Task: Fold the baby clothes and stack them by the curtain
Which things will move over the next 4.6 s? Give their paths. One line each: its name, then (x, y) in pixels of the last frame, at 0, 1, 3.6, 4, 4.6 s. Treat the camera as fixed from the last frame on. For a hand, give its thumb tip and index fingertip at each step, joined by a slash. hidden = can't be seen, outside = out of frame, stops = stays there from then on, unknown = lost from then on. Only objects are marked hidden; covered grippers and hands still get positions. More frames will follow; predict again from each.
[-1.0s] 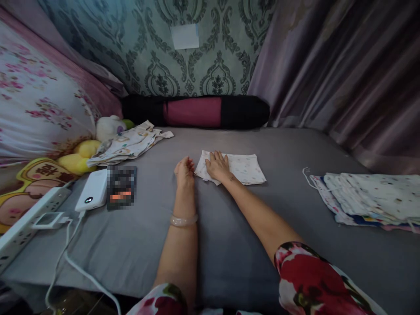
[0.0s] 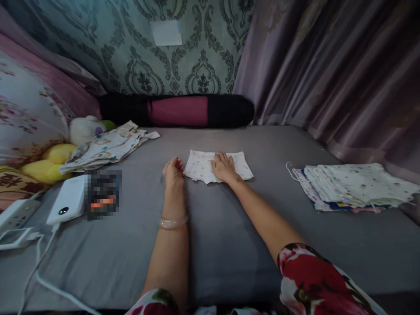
folded white baby garment with faint print: (218, 166) (218, 166) (225, 171) (278, 161) (386, 163)
left hand: (178, 158)/(176, 159) (177, 158)/(176, 159) (193, 159)/(187, 159) (236, 147)/(231, 151) (336, 157)/(335, 163)
right hand: (212, 161)/(215, 154) (222, 161)/(225, 155) (241, 159)/(242, 158) (285, 143)/(282, 142) (395, 145)/(398, 144)

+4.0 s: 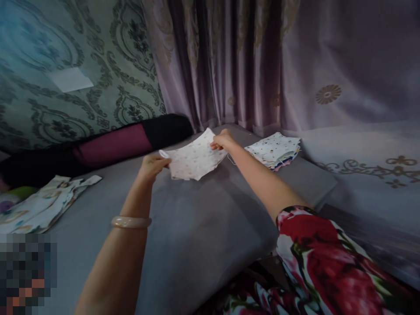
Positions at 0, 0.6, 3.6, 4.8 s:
folded white baby garment with faint print: (194, 159) (260, 134) hidden hidden
left hand: (171, 160)/(167, 165) (241, 139)/(241, 144) (172, 187)/(176, 186) outside
right hand: (212, 141)/(211, 141) (269, 119)/(272, 118) unknown

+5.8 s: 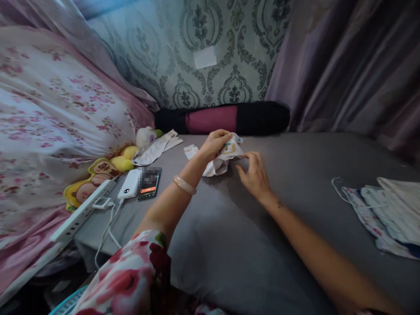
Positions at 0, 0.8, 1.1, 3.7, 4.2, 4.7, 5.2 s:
white long-sleeved baby shirt with lion print: (220, 157) (224, 158) (237, 165) (262, 154) (253, 154) (245, 139) (237, 173)
left hand: (234, 135)/(231, 137) (218, 175)/(218, 167) (216, 170)/(218, 170) (227, 103)/(223, 113) (223, 105)/(220, 113) (209, 100)/(210, 107) (191, 100)/(192, 103)
right hand: (239, 165)/(240, 158) (245, 145)/(245, 139) (253, 143)/(252, 143) (307, 100)/(306, 110) (295, 98)/(296, 108) (293, 92)/(289, 97) (302, 97)/(292, 101)

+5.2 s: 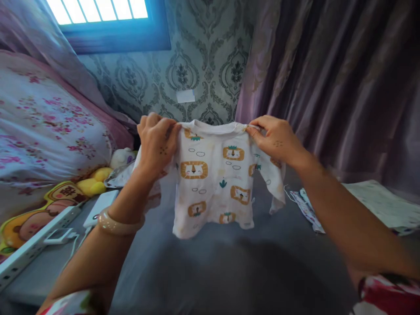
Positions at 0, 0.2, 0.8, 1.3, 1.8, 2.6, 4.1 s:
white long-sleeved baby shirt with lion print: (214, 179) (216, 203) (217, 209) (217, 196) (217, 196) (217, 196) (214, 192)
left hand: (179, 128)/(179, 130) (193, 159)/(191, 163) (198, 174)/(197, 175) (200, 166)/(198, 168) (206, 167)/(204, 168) (210, 167)/(209, 166) (240, 178)/(239, 173)
right hand: (247, 130)/(244, 132) (236, 159)/(235, 160) (231, 174)/(232, 175) (230, 167)/(231, 169) (224, 168)/(224, 167) (236, 164)/(235, 170) (280, 173)/(280, 172)

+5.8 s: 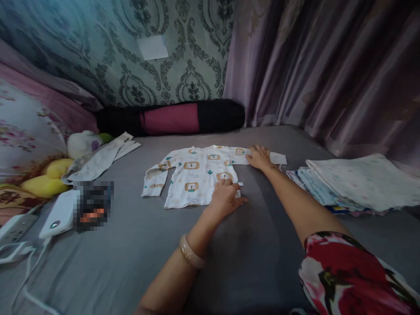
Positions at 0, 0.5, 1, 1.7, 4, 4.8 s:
left hand: (246, 201)/(239, 191) (242, 205)/(239, 203) (249, 197)/(247, 201) (195, 186)/(199, 184) (164, 182)/(164, 182) (176, 180)/(173, 186)
right hand: (247, 155)/(248, 150) (235, 162)/(234, 163) (238, 160)/(235, 162) (212, 170)/(216, 161) (135, 148)/(137, 145) (176, 152)/(176, 152)

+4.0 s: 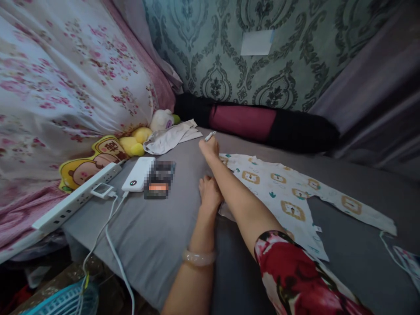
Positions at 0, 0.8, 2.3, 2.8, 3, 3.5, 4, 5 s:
left hand: (220, 185)/(219, 184) (232, 188)/(226, 192) (230, 190)/(226, 192) (228, 190)/(226, 193) (228, 190)/(228, 192) (225, 194)/(224, 196) (233, 206)/(225, 200) (231, 203)/(222, 198)
right hand: (204, 141)/(205, 138) (234, 156)/(232, 156) (229, 155)/(223, 154) (225, 154)/(225, 150) (238, 159)/(235, 152) (227, 187)/(233, 174) (247, 204)/(249, 190) (296, 249)/(290, 225)

